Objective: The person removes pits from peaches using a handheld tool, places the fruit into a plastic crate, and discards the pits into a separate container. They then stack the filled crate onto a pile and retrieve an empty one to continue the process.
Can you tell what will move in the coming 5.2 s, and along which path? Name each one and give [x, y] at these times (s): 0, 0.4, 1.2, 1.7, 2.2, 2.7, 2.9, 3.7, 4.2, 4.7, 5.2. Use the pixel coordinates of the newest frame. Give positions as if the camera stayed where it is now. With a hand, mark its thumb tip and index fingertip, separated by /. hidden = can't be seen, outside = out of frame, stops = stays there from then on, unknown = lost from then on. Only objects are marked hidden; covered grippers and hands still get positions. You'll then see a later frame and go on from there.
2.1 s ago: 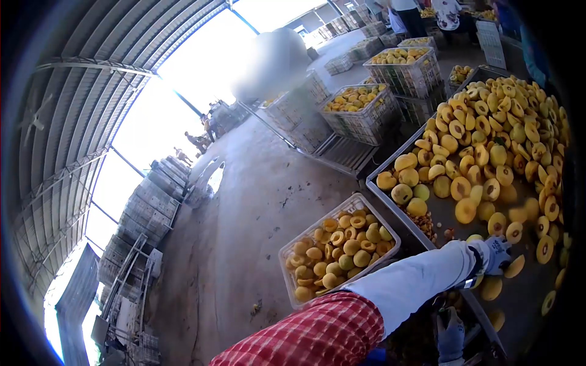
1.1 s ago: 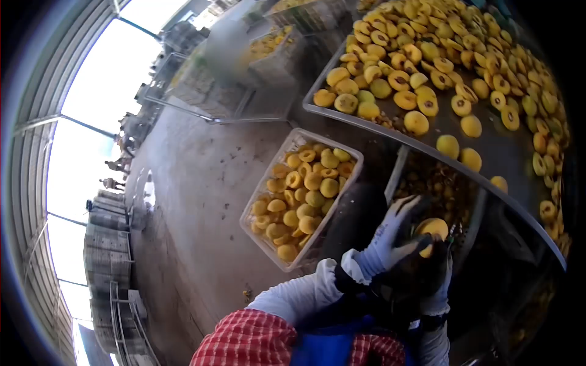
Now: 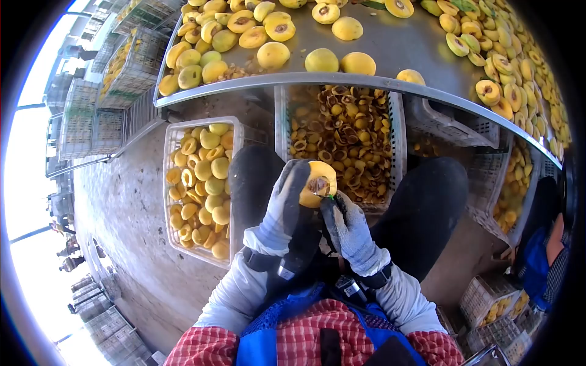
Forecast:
green-collared metal pitting tool: [324, 195] [326, 209] [317, 234] [326, 204] [336, 196] [347, 188] [349, 186] [338, 201] [343, 220] [336, 215] [348, 220]
yellow peach half: [317, 183] [313, 192] [321, 211] [180, 221] hidden hidden hidden hidden hidden hidden hidden
yellow peach half: [273, 56] [273, 56] [273, 56] [273, 56] [273, 56] [293, 63] [296, 59] [318, 187] [331, 207] [325, 197] [290, 197]
left hand: [305, 172]/[311, 165] [307, 185]/[303, 171] [310, 199]/[327, 192] [194, 218]/[179, 214] [263, 80]/[233, 50] [297, 72]/[278, 47] [300, 70]/[276, 44] [314, 186]/[318, 158] [341, 200]/[348, 194] [331, 199]/[332, 177] [267, 202]/[274, 188]
right hand: [328, 204]/[325, 199] [324, 224]/[323, 207] [329, 221]/[317, 254] [328, 195]/[313, 214] [324, 192]/[311, 202] [346, 186]/[338, 199] [348, 187]/[343, 200] [336, 212]/[340, 208] [345, 232]/[342, 224] [339, 220]/[325, 230] [358, 212]/[342, 245]

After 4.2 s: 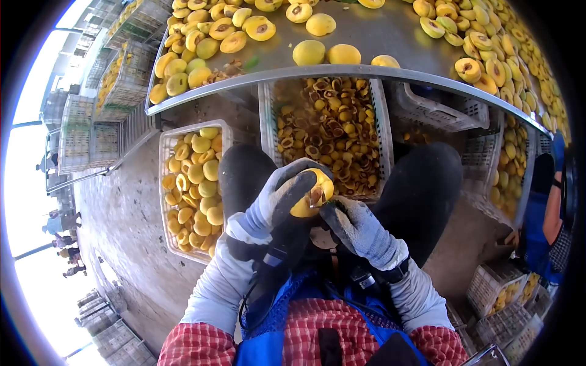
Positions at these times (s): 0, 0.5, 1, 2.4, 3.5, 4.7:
green-collared metal pitting tool: [322, 203] [316, 199] [327, 203] [346, 157] [334, 183] [332, 208]
yellow peach half: [311, 192] [303, 184] [270, 190] hidden hidden hidden
yellow peach half: [309, 52] [309, 52] [309, 52] [312, 157] [307, 181] [331, 182]
left hand: [313, 179]/[324, 176] [305, 180]/[307, 161] [248, 191]/[255, 179] [313, 154]/[319, 124] [296, 177]/[306, 160] [326, 180]/[328, 173]
right hand: [324, 214]/[323, 208] [318, 204]/[307, 216] [337, 194]/[321, 227] [339, 171]/[343, 167] [323, 198]/[330, 185] [341, 208]/[322, 231]

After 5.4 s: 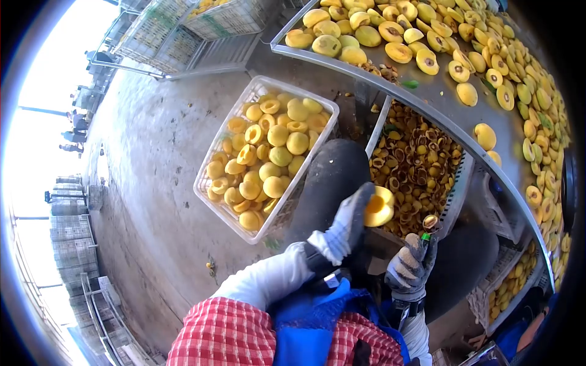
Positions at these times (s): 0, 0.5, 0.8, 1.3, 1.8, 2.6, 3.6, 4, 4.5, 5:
green-collared metal pitting tool: [426, 235] [423, 227] [428, 203] [450, 199] [464, 207] [437, 237] [429, 251] [409, 246] [413, 236] [393, 220]
yellow peach half: hidden hidden hidden hidden [463, 115] [438, 217] [437, 230] [414, 224] [249, 196] hidden
left hand: [369, 193]/[369, 186] [245, 158]/[231, 146] [293, 96]/[282, 83] [448, 46]/[432, 24] [459, 142]/[475, 101] [436, 201]/[435, 195] [443, 224]/[445, 215] [419, 215]/[419, 214] [245, 191]/[245, 187] [255, 93]/[244, 90]
right hand: [434, 236]/[419, 251] [433, 226]/[413, 238] [437, 207]/[415, 217] [452, 202]/[436, 209] [462, 202]/[452, 213] [433, 247]/[434, 241] [435, 246]/[422, 267] [418, 239]/[407, 262] [420, 232]/[404, 250] [404, 218]/[383, 232]

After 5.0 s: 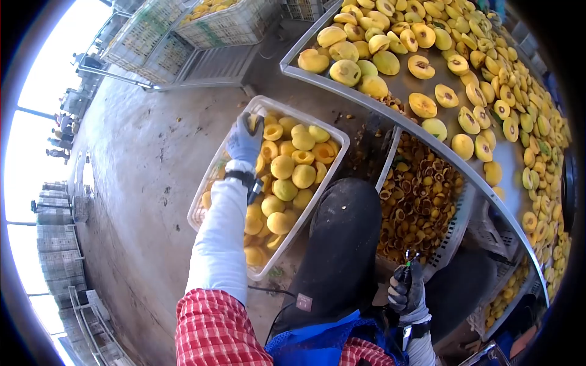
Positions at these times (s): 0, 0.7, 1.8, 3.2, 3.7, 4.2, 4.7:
green-collared metal pitting tool: [408, 264] [417, 241] [440, 263] [443, 234] [452, 243] [473, 243] [455, 265]
orange-yellow peach half: [422, 105] [422, 105] [443, 244] hidden hidden hidden hidden
greenish-yellow peach half: [434, 129] [434, 129] [434, 129] [434, 129] [449, 140] [459, 218] [448, 247]
left hand: [261, 122]/[247, 116] [404, 104]/[396, 87] [453, 233]/[451, 221] [394, 98]/[379, 74] [466, 160]/[450, 126] [484, 223]/[478, 194] [472, 242]/[468, 231]
right hand: [418, 262]/[399, 276] [424, 242]/[406, 258] [446, 260]/[430, 279] [447, 239]/[428, 250] [457, 248]/[437, 256] [472, 250]/[464, 252] [454, 271]/[448, 261]

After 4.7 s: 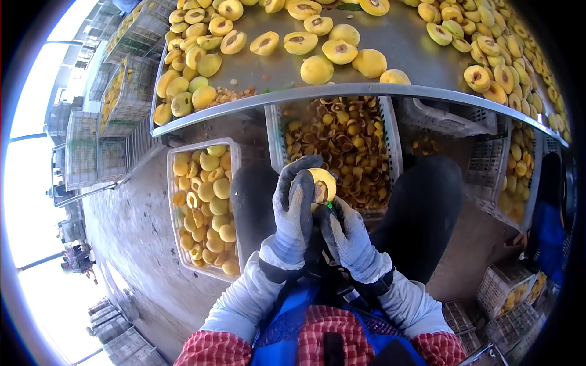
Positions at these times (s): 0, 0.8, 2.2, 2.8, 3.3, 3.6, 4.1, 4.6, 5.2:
green-collared metal pitting tool: [328, 204] [338, 215] [334, 214] [335, 210] [329, 221] [325, 227] [334, 214] [323, 211] [304, 216]
greenish-yellow peach half: [319, 187] [324, 196] [326, 195] [334, 194] [324, 196] [339, 206] [313, 199] [192, 174] hidden
left hand: [309, 175]/[313, 161] [323, 195]/[322, 177] [326, 193]/[323, 181] [336, 190]/[338, 181] [330, 195]/[325, 183] [328, 196]/[345, 193] [275, 190]/[300, 189] [191, 174]/[180, 170] [197, 161]/[182, 155]
right hand: [324, 214]/[320, 204] [331, 229]/[323, 218] [329, 225]/[324, 213] [342, 211]/[328, 236] [329, 230]/[319, 232] [336, 221]/[322, 251] [345, 210]/[329, 235] [330, 205]/[318, 225] [312, 210]/[302, 232]

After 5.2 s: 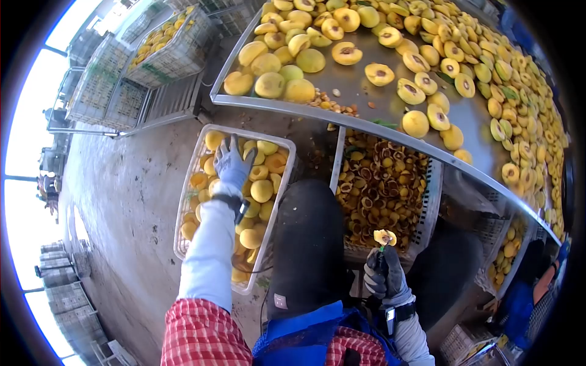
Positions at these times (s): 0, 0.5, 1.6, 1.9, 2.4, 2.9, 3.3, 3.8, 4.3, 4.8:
green-collared metal pitting tool: [382, 250] [407, 252] [436, 241] [431, 253] [412, 270] [416, 252] [394, 244] [401, 235] [422, 226] [438, 238]
yellow peach half: [415, 124] [415, 124] [429, 226] [428, 236] [409, 244] [370, 241] hidden hidden hidden hidden
yellow peach half: [437, 117] [437, 117] [437, 117] [437, 117] [437, 117] [437, 117] [437, 117] [437, 117] [444, 122] [438, 222]
left hand: [255, 151]/[237, 138] [405, 244]/[407, 228] [446, 227]/[440, 204] [444, 233]/[442, 216] [423, 249]/[424, 232] [361, 225]/[374, 223] [280, 179]/[269, 163] [333, 145]/[331, 132] [450, 127]/[445, 111] [446, 208]/[444, 201]
right hand: [391, 247]/[374, 264] [413, 253]/[401, 270] [435, 247]/[428, 243] [428, 261]/[419, 254] [420, 262]/[411, 286] [420, 250]/[413, 268] [401, 242]/[387, 259] [408, 237]/[395, 256] [427, 231]/[410, 242] [438, 245]/[432, 237]

